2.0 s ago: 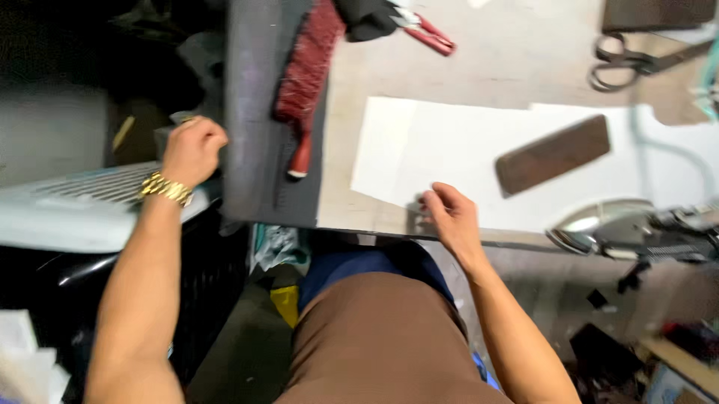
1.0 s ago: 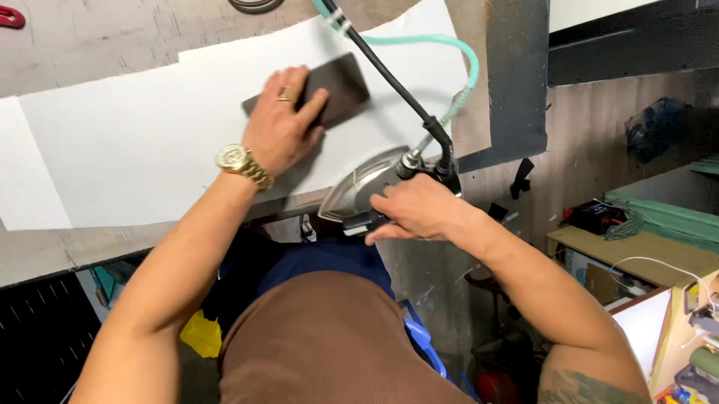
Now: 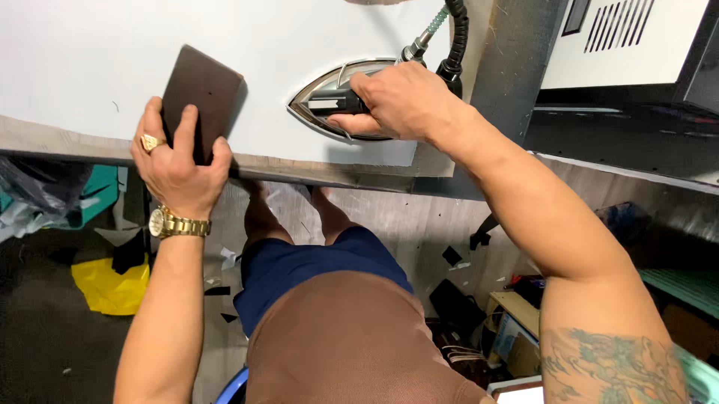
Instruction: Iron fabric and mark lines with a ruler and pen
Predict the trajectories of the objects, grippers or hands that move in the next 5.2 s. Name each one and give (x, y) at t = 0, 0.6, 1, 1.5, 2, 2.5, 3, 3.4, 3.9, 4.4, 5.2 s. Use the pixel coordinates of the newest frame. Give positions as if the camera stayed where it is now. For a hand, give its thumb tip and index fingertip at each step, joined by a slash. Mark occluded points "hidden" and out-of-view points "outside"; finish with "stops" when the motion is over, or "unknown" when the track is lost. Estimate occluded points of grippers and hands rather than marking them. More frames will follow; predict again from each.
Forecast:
steam iron: (365, 101) (377, 132) (377, 141) (376, 145) (373, 144) (381, 147) (381, 145) (381, 144) (386, 139) (399, 121) (446, 9)
dark brown rectangular weight block: (200, 103) (202, 104) (202, 105) (202, 104) (197, 102) (200, 101) (218, 109) (273, 6) (213, 77) (244, 67) (221, 63)
left hand: (212, 140)/(194, 111) (218, 141)/(200, 113) (218, 141)/(200, 113) (222, 142)/(203, 116) (222, 139)/(207, 111) (226, 142)/(200, 113) (214, 130)/(200, 98) (263, 49)/(256, 3) (218, 101)/(201, 68) (249, 92)/(239, 56) (230, 82)/(212, 53)
right hand: (334, 125)/(379, 101) (348, 165)/(390, 142) (348, 177)/(389, 152) (344, 178)/(385, 155) (344, 174)/(382, 153) (350, 183)/(382, 158) (355, 142)/(375, 131) (356, 133)/(383, 138) (360, 126)/(383, 124) (369, 128)/(409, 125) outside

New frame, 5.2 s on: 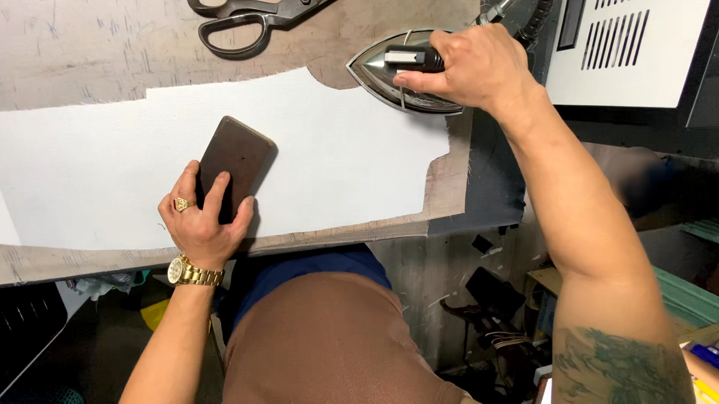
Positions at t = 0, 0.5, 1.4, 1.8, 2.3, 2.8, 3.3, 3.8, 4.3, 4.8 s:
steam iron: (427, 71) (416, 81) (395, 101) (405, 88) (404, 83) (406, 79) (415, 92) (423, 77) stops
dark brown rectangular weight block: (234, 168) (234, 160) (234, 164) (232, 167) (229, 166) (229, 161) (267, 106) (279, 116) (17, 199) (137, 44)
left hand: (245, 192)/(226, 177) (241, 192)/(224, 177) (246, 193)/(223, 176) (243, 190)/(224, 173) (243, 191)/(225, 174) (242, 195)/(223, 179) (274, 160)/(263, 137) (279, 170)/(265, 149) (39, 221)/outside (10, 16)/outside

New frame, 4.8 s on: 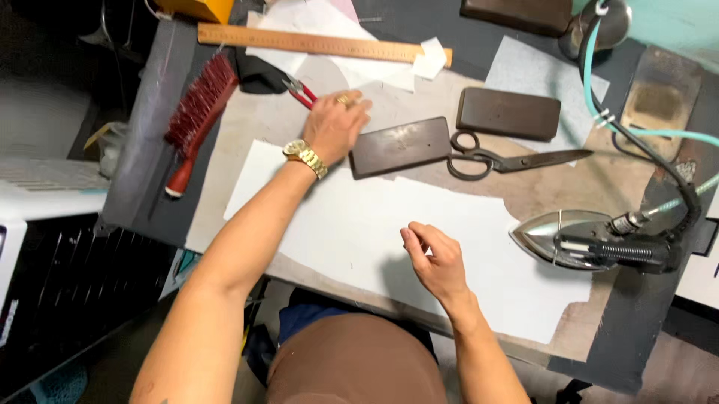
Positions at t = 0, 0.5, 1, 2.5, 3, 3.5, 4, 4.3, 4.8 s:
wooden ruler: (324, 45) (271, 36) (260, 98) (284, 112) (288, 128) (291, 175) stops
blue and clear ballpoint pen: hidden hidden hidden hidden hidden outside outside outside (427, 4)
left hand: (373, 124)/(376, 106) (247, 44)/(254, 46) (199, 149)/(203, 156) (222, 160)/(223, 161) (231, 168)/(233, 170) outside outside outside outside
right hand: (404, 233)/(404, 232) (322, 48)/(326, 55) outside unknown

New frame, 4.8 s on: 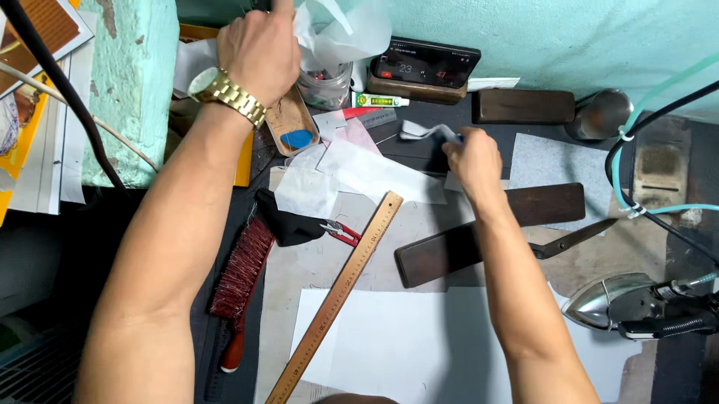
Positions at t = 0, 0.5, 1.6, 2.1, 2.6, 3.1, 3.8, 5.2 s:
wooden ruler: (335, 299) (335, 299) (335, 299) (347, 251) (320, 273) (394, 367) (416, 350) (418, 342)
blue and clear ballpoint pen: (458, 139) (389, 40) (500, 217) (545, 347) (550, 402) (542, 381) (527, 361) (479, 318)
translucent white scrap sheet: (348, 31) (360, 13) (423, 127) hidden hidden hidden hidden hidden
narrow white scrap strip: (427, 131) (474, 140) (474, 140) hidden hidden hidden hidden hidden
left hand: (289, 37)/(291, 22) (325, 63)/(326, 54) (347, 64)/(321, 77) (356, 299)/(346, 293) (338, 358)/(329, 359) outside (439, 399)/(431, 379) (435, 396)/(427, 377)
right hand: (430, 141)/(440, 136) (371, 20)/(369, 14) (501, 169)/(506, 191) (605, 321)/(554, 295) (586, 357)/(550, 360) (547, 369)/(541, 366) (519, 357)/(515, 352) (467, 318)/(468, 317)

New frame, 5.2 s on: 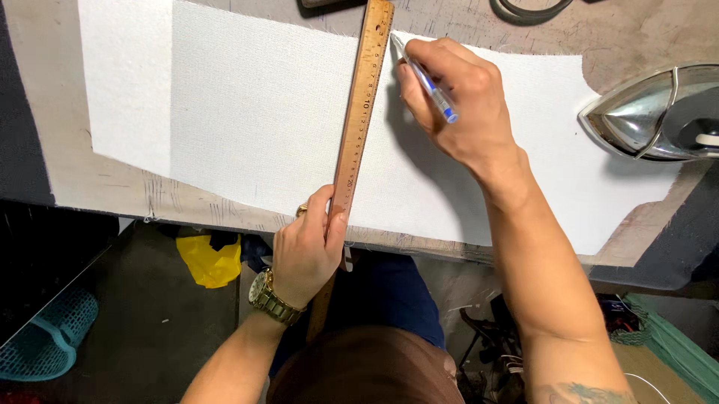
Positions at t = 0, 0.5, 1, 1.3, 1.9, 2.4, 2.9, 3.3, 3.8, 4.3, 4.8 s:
wooden ruler: (351, 163) (344, 171) (342, 163) (380, 167) (411, 169) (408, 169) (324, 163) (377, 171) (505, 184) (507, 184) (509, 196)
blue and clear ballpoint pen: (425, 79) (420, 91) (403, 265) (510, 219) (480, 162) (469, 146) (486, 294) (541, 288) (579, 188) (550, 223) (520, 265)
left hand: (338, 216)/(332, 191) (337, 212)/(333, 188) (329, 220)/(328, 196) (365, 221)/(360, 199) (391, 212)/(391, 189) (390, 210)/(390, 188) (323, 228)/(317, 201) (368, 223)/(359, 203) (478, 225)/(473, 204) (480, 221)/(474, 203) (475, 228)/(471, 206)
right hand: (403, 74)/(404, 75) (378, 120)/(374, 118) (379, 258)/(380, 254) (484, 202)/(488, 192) (461, 152)/(459, 149) (439, 160)/(434, 154) (451, 288)/(446, 282) (507, 272)/(505, 266) (561, 179)/(560, 174) (538, 202)/(528, 198) (505, 262)/(501, 257)

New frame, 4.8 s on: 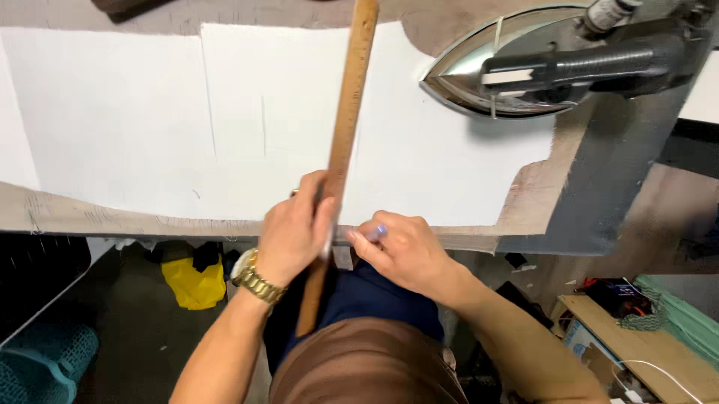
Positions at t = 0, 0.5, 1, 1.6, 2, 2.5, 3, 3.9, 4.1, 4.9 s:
steam iron: (539, 65) (529, 71) (517, 75) outside (489, 109) (491, 127) (561, 79) (635, 57) stops
dark brown rectangular weight block: (129, 8) (129, 8) (240, 12) (500, 59) (367, 84) (338, 149) (432, 76) outside stops
large white fabric pattern piece: (253, 123) (253, 123) (253, 123) (253, 123) (253, 123) (253, 123) (253, 123) (253, 123) (253, 123) (264, 145)
wooden ruler: (338, 166) (249, 168) (249, 168) (249, 168) (249, 168) (249, 168) (249, 168) (123, 163) hidden hidden
blue and clear ballpoint pen: (368, 235) (353, 175) (353, 175) (353, 175) hidden hidden hidden (327, 162) (345, 169) (409, 264)
left hand: (325, 203)/(322, 183) (177, 55)/(172, 31) (271, 52)/outside (527, 89)/(554, 41) (408, 113)/(374, 73) (374, 173)/(330, 146) (454, 104)/(455, 49) (157, 148)/(138, 149) outside outside
right hand: (348, 232)/(353, 229) (507, 113)/(554, 65) (495, 89)/(585, 61) outside (486, 158)/(563, 126) (473, 188)/(532, 145) (571, 78)/(612, 85) (344, 184)/(341, 165) (342, 198)/(345, 178) (397, 274)/(385, 280)

